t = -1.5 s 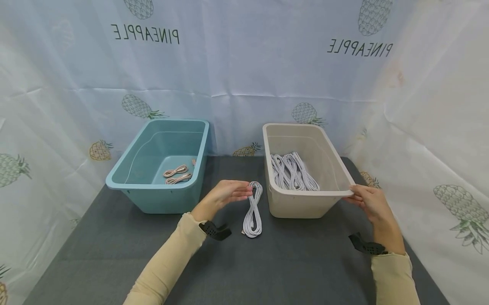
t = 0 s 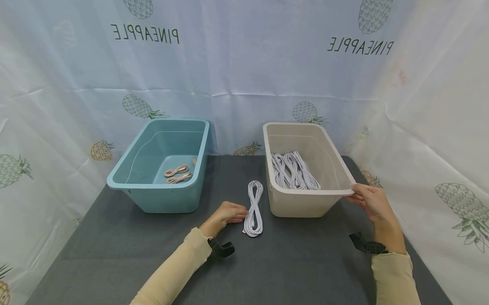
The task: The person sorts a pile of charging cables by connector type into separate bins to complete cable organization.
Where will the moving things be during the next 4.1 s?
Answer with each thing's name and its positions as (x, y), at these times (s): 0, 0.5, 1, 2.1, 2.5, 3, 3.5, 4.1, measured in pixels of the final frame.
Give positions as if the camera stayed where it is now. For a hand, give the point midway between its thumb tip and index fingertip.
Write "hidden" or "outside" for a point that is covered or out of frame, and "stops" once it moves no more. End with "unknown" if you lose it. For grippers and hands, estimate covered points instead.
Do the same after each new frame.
coiled white charging cable: (254, 209) (252, 211) (251, 210) (246, 196) (245, 188) (247, 177) (250, 165) (257, 156)
left hand: (247, 214) (250, 218) (248, 217) (241, 203) (239, 195) (241, 183) (244, 169) (252, 160)

